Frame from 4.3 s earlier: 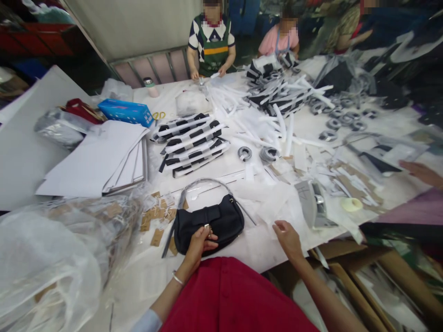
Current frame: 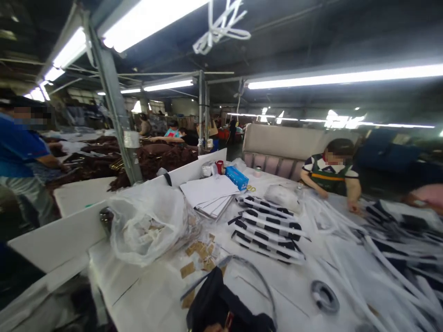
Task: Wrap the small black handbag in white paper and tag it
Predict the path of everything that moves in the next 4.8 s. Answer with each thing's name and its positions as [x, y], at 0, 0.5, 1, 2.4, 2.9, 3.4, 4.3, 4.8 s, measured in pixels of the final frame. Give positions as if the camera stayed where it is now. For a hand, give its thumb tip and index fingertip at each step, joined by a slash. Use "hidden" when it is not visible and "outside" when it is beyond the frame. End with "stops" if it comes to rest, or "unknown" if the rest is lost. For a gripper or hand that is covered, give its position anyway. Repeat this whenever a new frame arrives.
small black handbag: [227, 312] [225, 299] [229, 321] [232, 311] [230, 307] [232, 312] [232, 317] [231, 322]
white wrapping paper sheet: hidden hidden outside [229, 318] [232, 314] [234, 318] [232, 321] [233, 325]
left hand: [235, 328]/outside outside/[238, 323] outside/[223, 300] outside outside outside [225, 326]/[225, 327] [226, 327]/[226, 325]

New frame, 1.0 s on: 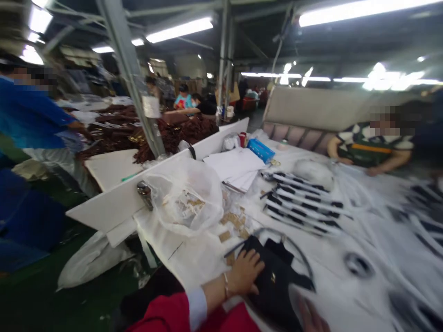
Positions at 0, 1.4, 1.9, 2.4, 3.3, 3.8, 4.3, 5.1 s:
white wrapping paper sheet: [317, 309] [274, 277] [277, 275] [278, 277] [274, 277] [273, 279] [276, 275] [275, 275]
left hand: [261, 294]/[265, 263] [253, 291]/[265, 287] [264, 313]/[277, 296] [265, 314]/[274, 290] [268, 281]/[268, 281] [268, 281]/[267, 279] [273, 274]/[274, 272] [269, 263]/[271, 264]
right hand: [286, 306]/[281, 279] [300, 327]/[286, 316] [287, 328]/[278, 293] [276, 290]/[273, 278] [272, 284]/[269, 281] [274, 285]/[271, 280] [281, 275]/[276, 270] [272, 286]/[271, 273]

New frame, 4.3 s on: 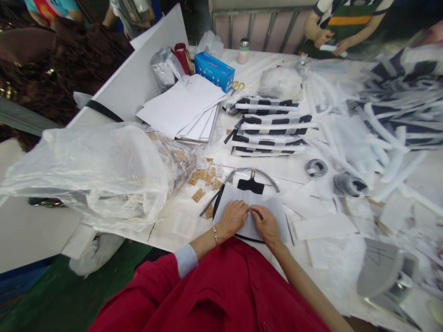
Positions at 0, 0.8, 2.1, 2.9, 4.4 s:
left hand: [247, 214]/[248, 212] [243, 205]/[245, 204] [244, 216]/[244, 218] [238, 213]/[244, 214] [247, 222]/[248, 217]
right hand: [253, 212]/[249, 208] [248, 221]/[246, 211] [250, 217]/[249, 220] [247, 222]/[243, 218] [251, 221]/[248, 221]

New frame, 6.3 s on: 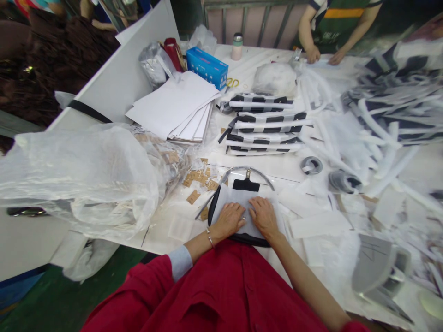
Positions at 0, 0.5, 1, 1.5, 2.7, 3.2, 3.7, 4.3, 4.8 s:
small black handbag: [243, 214] [244, 212] [244, 215] [245, 219] [245, 227] [253, 216] [253, 215] [251, 216] [251, 220]
white wrapping paper sheet: [244, 213] [246, 212] [244, 216] [245, 220] [246, 229] [253, 218] [254, 217] [253, 218] [253, 221]
left hand: [245, 221]/[245, 213] [243, 208]/[243, 204] [243, 211]/[239, 196] [243, 211]/[235, 202] [241, 214]/[231, 213] [252, 196]/[241, 198] [248, 196]/[242, 199] [237, 190]/[242, 185] [241, 190]/[247, 189]
right hand: [251, 208]/[248, 202] [247, 211]/[247, 200] [247, 223]/[249, 200] [248, 216]/[253, 206] [249, 209]/[256, 214] [263, 193]/[269, 197] [255, 193]/[259, 194] [257, 201]/[251, 197] [253, 219]/[249, 209]

